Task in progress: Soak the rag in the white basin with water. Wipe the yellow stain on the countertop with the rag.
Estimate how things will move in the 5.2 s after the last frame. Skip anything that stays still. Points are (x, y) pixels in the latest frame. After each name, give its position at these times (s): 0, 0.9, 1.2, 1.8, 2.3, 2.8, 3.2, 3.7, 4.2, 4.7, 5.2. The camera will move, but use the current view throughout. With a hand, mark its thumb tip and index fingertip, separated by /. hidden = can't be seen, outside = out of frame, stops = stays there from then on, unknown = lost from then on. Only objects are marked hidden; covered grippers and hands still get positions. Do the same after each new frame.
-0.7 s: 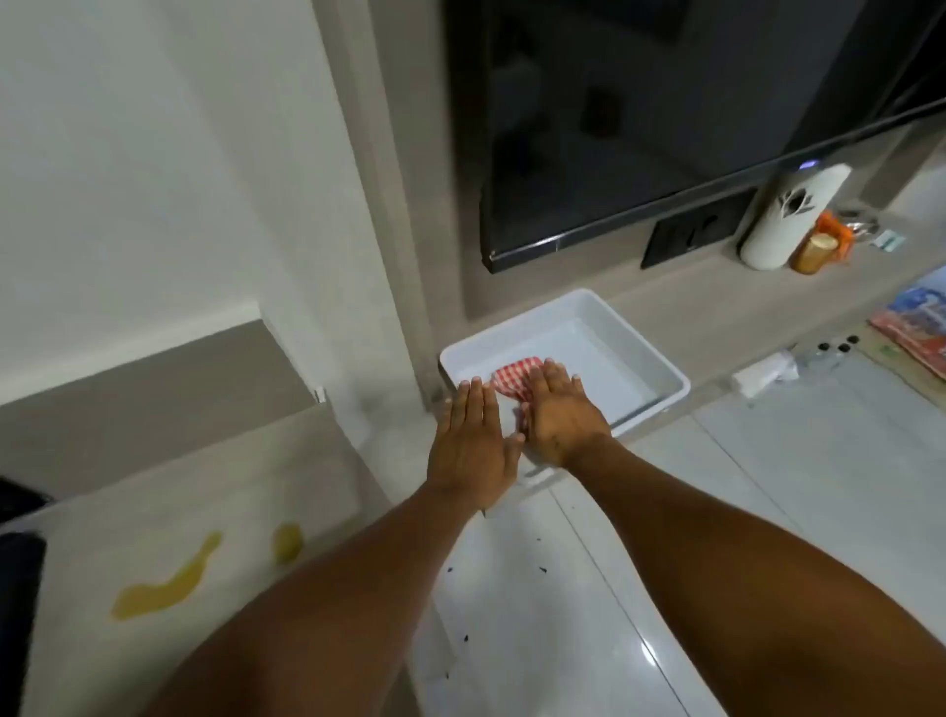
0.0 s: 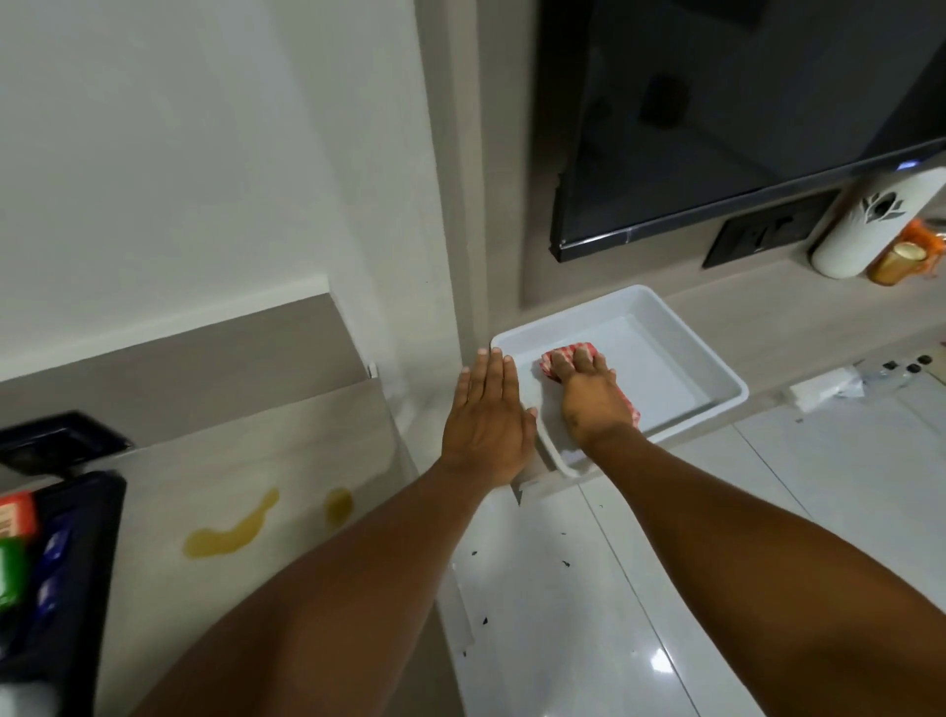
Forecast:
red and white checkered rag: (585, 378) outside outside (348, 715) (365, 548) (335, 471) (331, 451) (317, 465) (205, 535) (156, 561) (246, 514)
left hand: (529, 407)/(504, 357) outside outside outside/(153, 707) outside/(158, 704) outside/(158, 706) outside/(160, 703) outside/(155, 705) stops
right hand: (547, 401)/(556, 349) outside outside outside/(324, 685) (348, 558)/(340, 540) (330, 486)/(310, 485) (332, 473)/(310, 457) (325, 490)/(297, 480) (230, 550)/(184, 543) (151, 585)/(127, 586) (244, 539)/(220, 529)

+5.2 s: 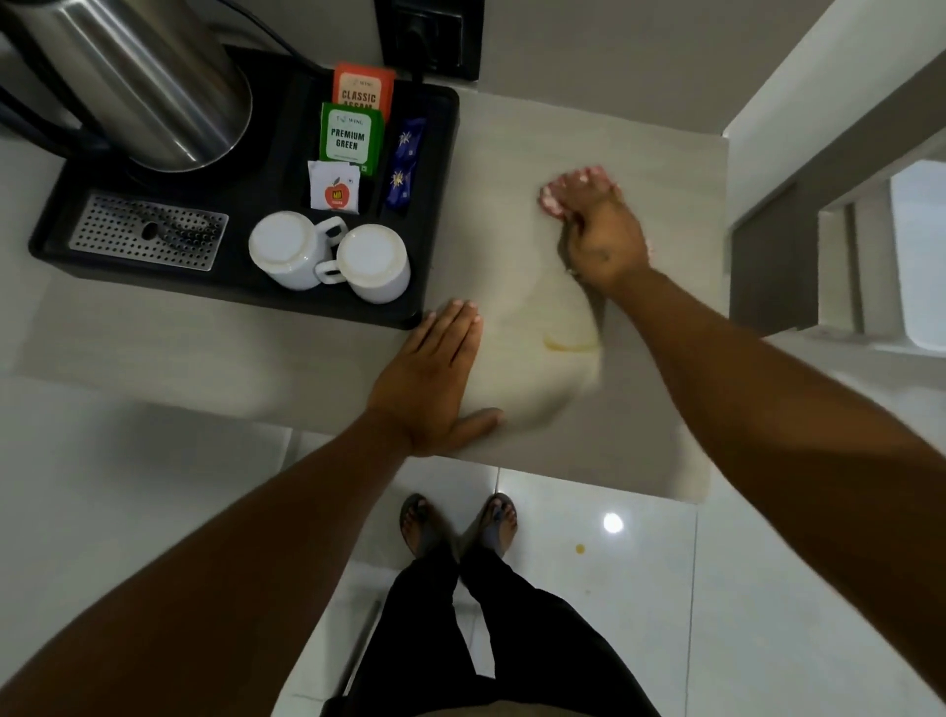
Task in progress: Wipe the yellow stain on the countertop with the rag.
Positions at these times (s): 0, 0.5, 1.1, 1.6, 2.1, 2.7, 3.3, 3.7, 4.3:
red and white checkered rag: (587, 207) (664, 291) (688, 383) (666, 435) (685, 272) (527, 242) (545, 304) (641, 390) (610, 401)
left hand: (499, 407)/(474, 316) (494, 414)/(462, 322) (489, 401)/(460, 323) (481, 391)/(460, 323) (518, 374)/(491, 300) (509, 385)/(467, 305) (480, 423)/(449, 335) (476, 428)/(450, 337) (472, 414)/(454, 338)
right hand: (579, 229)/(550, 209) (660, 317)/(632, 282) (671, 389)/(667, 349) (642, 442)/(653, 390) (658, 278)/(673, 230) (524, 271)/(493, 226) (519, 319)/(508, 282) (613, 394)/(610, 359) (580, 389)/(579, 355)

